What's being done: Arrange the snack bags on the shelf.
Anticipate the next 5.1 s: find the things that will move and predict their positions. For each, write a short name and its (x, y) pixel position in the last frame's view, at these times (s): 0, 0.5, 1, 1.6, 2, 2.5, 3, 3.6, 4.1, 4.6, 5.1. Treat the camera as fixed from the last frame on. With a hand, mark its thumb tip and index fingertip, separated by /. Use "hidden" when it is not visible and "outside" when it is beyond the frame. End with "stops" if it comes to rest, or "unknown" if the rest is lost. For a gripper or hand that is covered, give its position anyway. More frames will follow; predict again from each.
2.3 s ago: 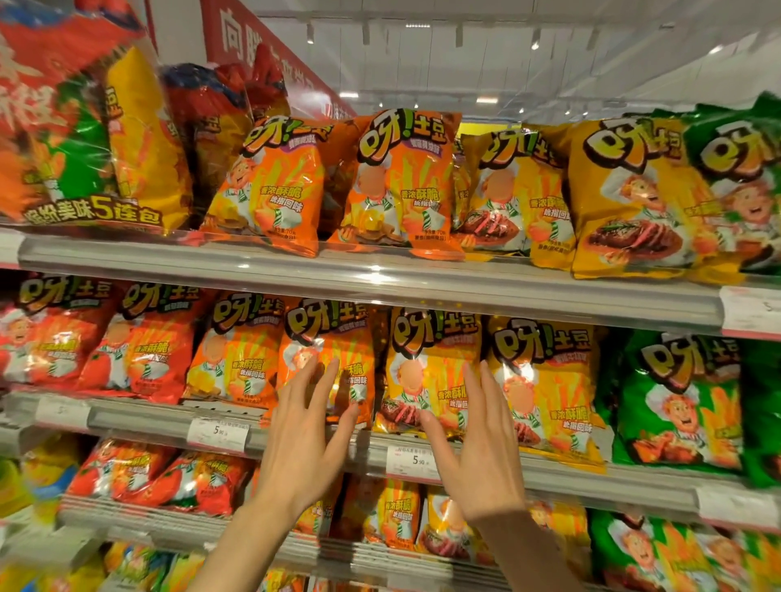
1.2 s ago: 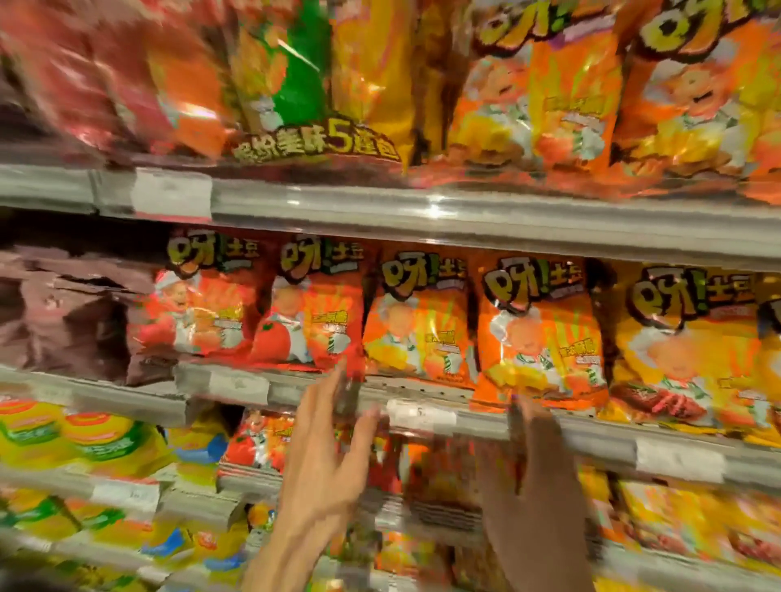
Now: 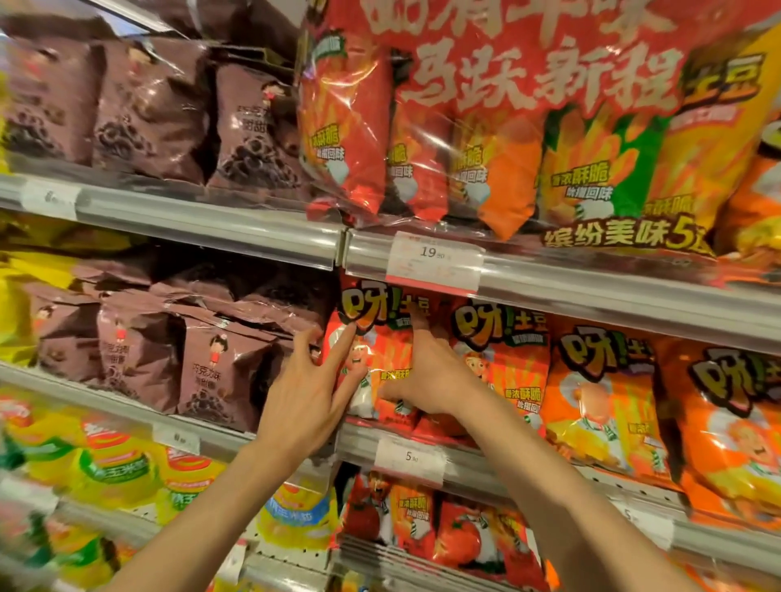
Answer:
left hand: (365, 369)/(354, 324) (365, 366)/(351, 326) (401, 354)/(395, 308) (496, 385)/(489, 326) (504, 395)/(491, 307) (502, 385)/(481, 300) (419, 349)/(407, 310) (417, 352)/(407, 307) (417, 351)/(404, 310) (578, 404)/(580, 352) (621, 410)/(587, 346)
right hand: (376, 391)/(413, 310) (393, 393)/(426, 334) (431, 375)/(444, 338) (520, 407)/(556, 341) (519, 421)/(528, 356) (514, 416)/(540, 364) (454, 357)/(482, 332) (448, 357)/(476, 315) (462, 353)/(488, 321) (624, 392)/(649, 380) (641, 436)/(662, 404)

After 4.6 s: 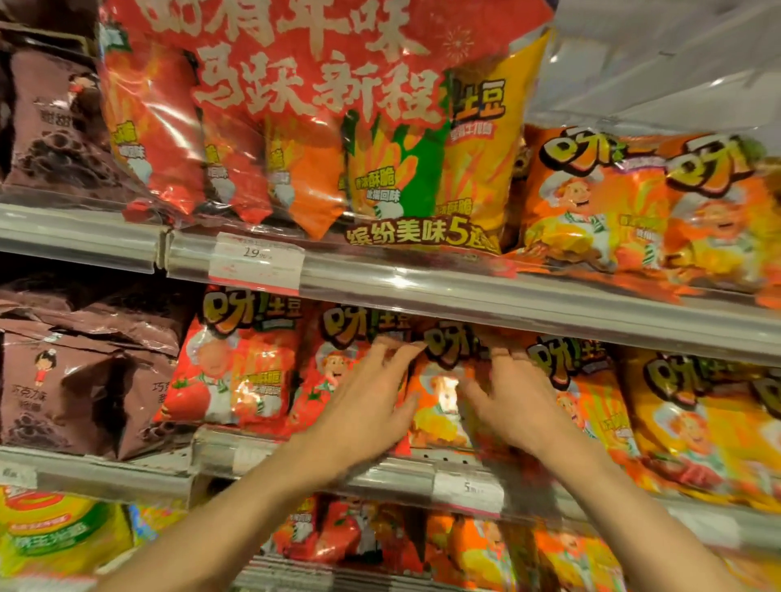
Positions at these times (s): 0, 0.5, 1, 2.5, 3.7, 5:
orange potato snack bag: (580, 400) (580, 400) (580, 400) (580, 400) (566, 410) (567, 411)
left hand: (419, 390)/(424, 342) (462, 393)/(441, 337) (472, 381)/(446, 335) (449, 442)/(460, 353) (595, 412)/(559, 345) (583, 438)/(555, 344)
right hand: (463, 376)/(489, 363) (479, 414)/(500, 384) (473, 427)/(499, 410) (483, 456)/(482, 340) (581, 406)/(612, 377) (604, 448)/(605, 363)

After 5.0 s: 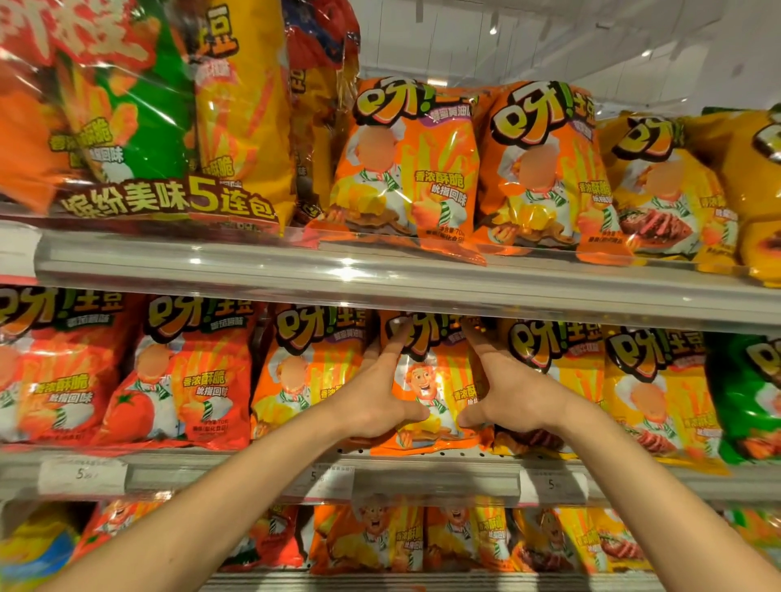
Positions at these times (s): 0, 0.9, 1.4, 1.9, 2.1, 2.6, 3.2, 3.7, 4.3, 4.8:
left hand: (432, 412)/(410, 317) (359, 367)/(357, 337) (355, 365)/(350, 328) (353, 365)/(347, 328) (353, 365)/(349, 328) (334, 387)/(333, 345) (512, 454)/(478, 400) (579, 382)/(543, 331) (548, 331)/(512, 314) (552, 332)/(514, 314)
right hand: (453, 420)/(466, 332) (421, 371)/(446, 332) (379, 368)/(401, 338) (383, 363)/(403, 331) (382, 364)/(404, 339) (390, 378)/(423, 339) (606, 466)/(611, 410) (627, 407)/(641, 348) (574, 396)/(585, 365) (573, 395)/(587, 367)

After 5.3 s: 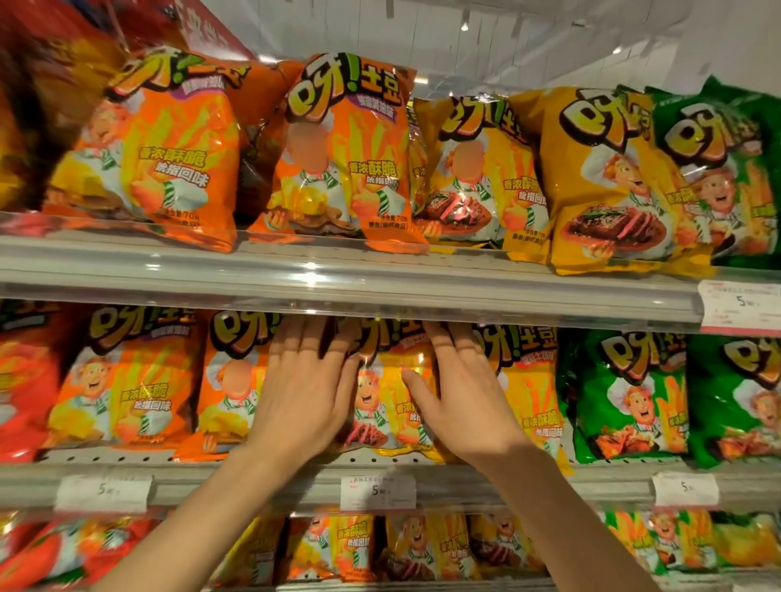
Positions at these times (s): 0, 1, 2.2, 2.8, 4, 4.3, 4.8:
left hand: (349, 359)/(339, 347) (296, 376)/(283, 343) (522, 370)/(477, 318) (531, 378)/(474, 314) (522, 420)/(515, 366) (512, 495)/(500, 440) (624, 502)/(594, 448)
right hand: (406, 366)/(427, 324) (334, 387)/(376, 329) (532, 433)/(550, 334) (544, 433)/(569, 333) (561, 432)/(569, 390) (571, 512)/(580, 460) (696, 527)/(673, 468)

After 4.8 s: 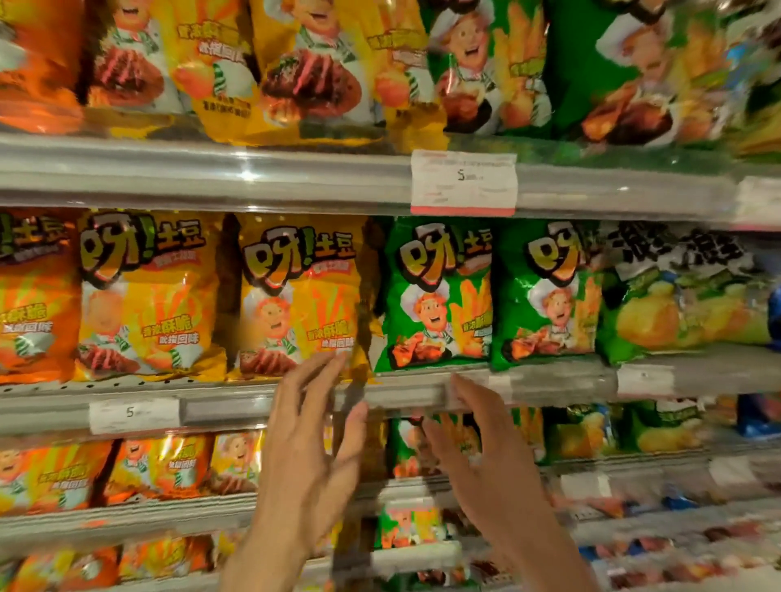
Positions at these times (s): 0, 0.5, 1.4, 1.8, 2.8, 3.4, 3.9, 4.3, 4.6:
green potato snack bag: (437, 295) (437, 295) (441, 296) (446, 297) (458, 296) (447, 299) (441, 297) (432, 298) (432, 298)
left hand: (359, 403)/(346, 353) (472, 323)/(446, 265) (436, 255)/(417, 221) (483, 284)/(475, 255) (562, 299)/(566, 235) (480, 294)/(463, 248) (486, 304)/(461, 266) (511, 409)/(487, 352) (595, 414)/(564, 361)
right hand: (432, 421)/(449, 369) (532, 339)/(549, 286) (457, 327)/(477, 243) (565, 281)/(568, 252) (573, 303)/(598, 224) (539, 282)/(559, 231) (546, 300)/(586, 243) (573, 413)/(606, 361) (647, 419)/(658, 364)

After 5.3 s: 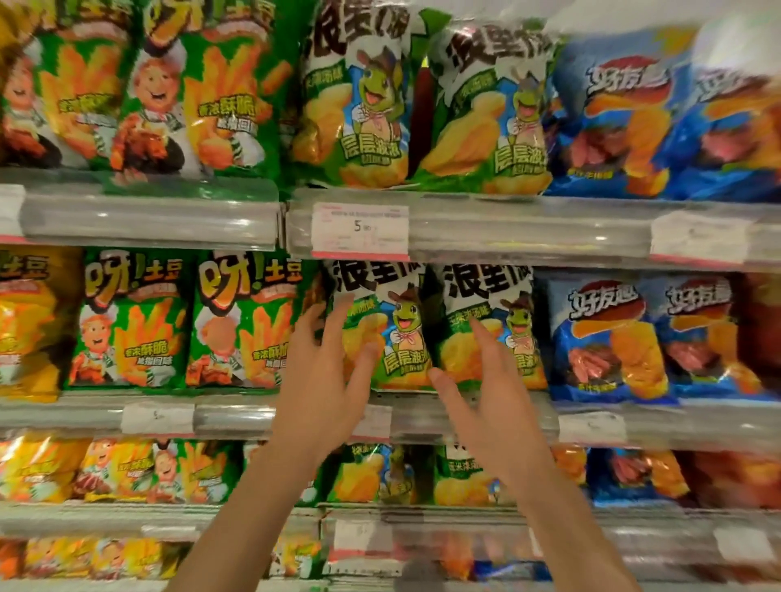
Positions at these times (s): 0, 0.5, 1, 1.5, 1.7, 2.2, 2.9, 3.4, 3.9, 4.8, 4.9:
left hand: (373, 338)/(351, 294) (372, 285)/(349, 254) (382, 285)/(354, 255) (347, 336)/(354, 295) (299, 314)/(291, 271) (296, 318)/(280, 267) (358, 334)/(347, 289) (486, 333)/(475, 271) (492, 317)/(460, 263) (417, 315)/(410, 277) (419, 316)/(410, 274)
right hand: (432, 370)/(472, 313) (384, 348)/(412, 262) (392, 359)/(417, 265) (388, 318)/(409, 262) (339, 319)/(368, 271) (333, 322)/(363, 279) (402, 316)/(444, 272) (507, 344)/(528, 288) (519, 352)/(523, 276) (468, 313)/(479, 276) (467, 312)/(482, 275)

